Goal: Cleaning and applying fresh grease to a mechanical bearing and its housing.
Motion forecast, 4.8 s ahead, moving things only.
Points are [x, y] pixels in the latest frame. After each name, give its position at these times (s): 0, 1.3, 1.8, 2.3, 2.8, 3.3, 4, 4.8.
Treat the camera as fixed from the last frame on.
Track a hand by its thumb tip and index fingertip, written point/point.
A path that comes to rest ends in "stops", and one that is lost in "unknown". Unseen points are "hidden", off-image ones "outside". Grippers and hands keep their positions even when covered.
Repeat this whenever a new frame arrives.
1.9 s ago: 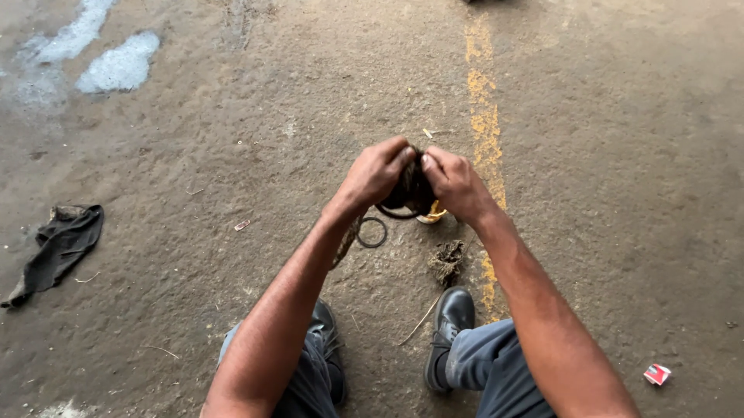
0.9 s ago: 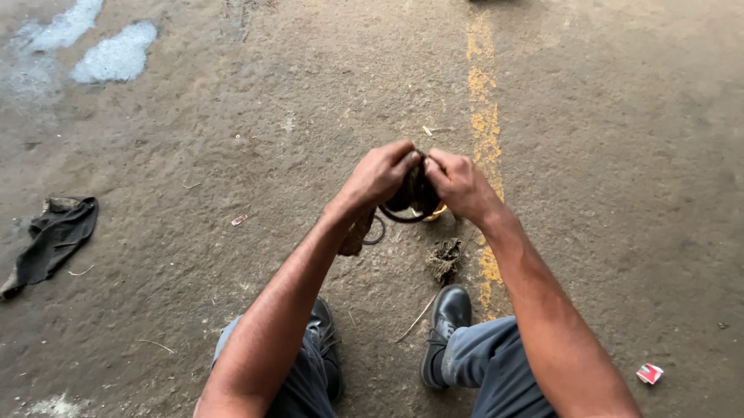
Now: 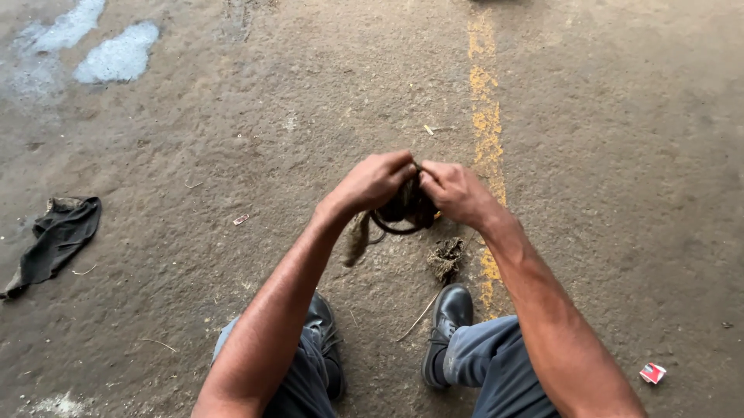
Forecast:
dirty olive-brown rag: [403, 200] [397, 190] [398, 164] [394, 199] [386, 185] [397, 171] [401, 185] [397, 166]
thin bronze-colored metal ring: [400, 204] [398, 182] [401, 166] [392, 202] [388, 158] [392, 136] [404, 170] [403, 143]
left hand: [411, 164]/[406, 174] [397, 143]/[400, 154] [390, 128]/[390, 144] [408, 163]/[401, 169] [382, 117]/[385, 134] [353, 124]/[371, 138] [405, 137]/[399, 150] [374, 112]/[383, 127]
right hand: [427, 167]/[427, 185] [440, 155]/[426, 171] [463, 149]/[449, 129] [427, 173]/[426, 184] [414, 164]/[421, 185] [412, 163]/[403, 180] [420, 176]/[426, 188] [424, 153]/[417, 162]

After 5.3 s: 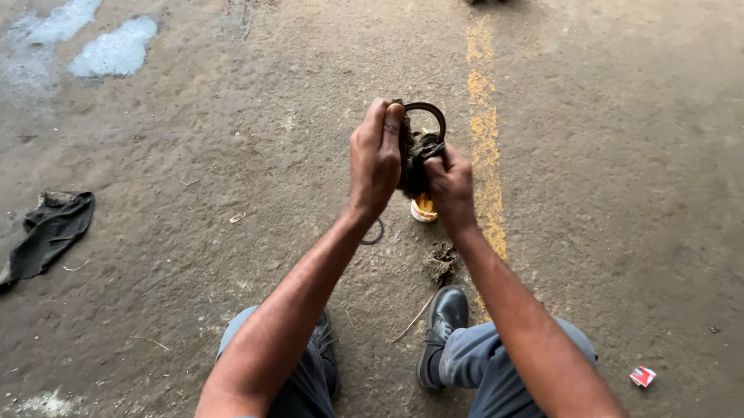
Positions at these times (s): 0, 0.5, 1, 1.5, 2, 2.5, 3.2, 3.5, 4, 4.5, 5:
dirty olive-brown rag: [415, 163] [379, 153] [386, 158] [409, 162] [398, 172] [381, 173] [339, 172] [330, 147] [332, 138] [343, 148] [365, 155]
thin bronze-colored metal ring: [417, 132] [366, 107] [389, 123] [418, 128] [402, 129] [399, 140] [403, 214] [401, 209] [407, 201] stops
black seal ring: [370, 230] [370, 230] [370, 230] [370, 230] [370, 230] [370, 230] [370, 230] [370, 230] [366, 231] [373, 208] [435, 104]
left hand: [393, 107]/[402, 124] [320, 99]/[333, 93] [351, 104]/[362, 113] [386, 117]/[392, 139] [365, 117]/[385, 141] [363, 115]/[372, 143] [323, 123]/[335, 145] [306, 114]/[318, 115] [322, 126]/[321, 110] [327, 152]/[328, 115] [375, 142]/[363, 113]
right hand: [425, 152]/[416, 157] [428, 156]/[411, 162] [446, 156]/[434, 155] [445, 151]/[440, 157] [414, 162]/[402, 183] [445, 146]/[429, 150] [414, 211]/[413, 210] [407, 220]/[404, 221] [368, 263]/[369, 259] [385, 214]/[389, 217] [469, 137]/[468, 139]

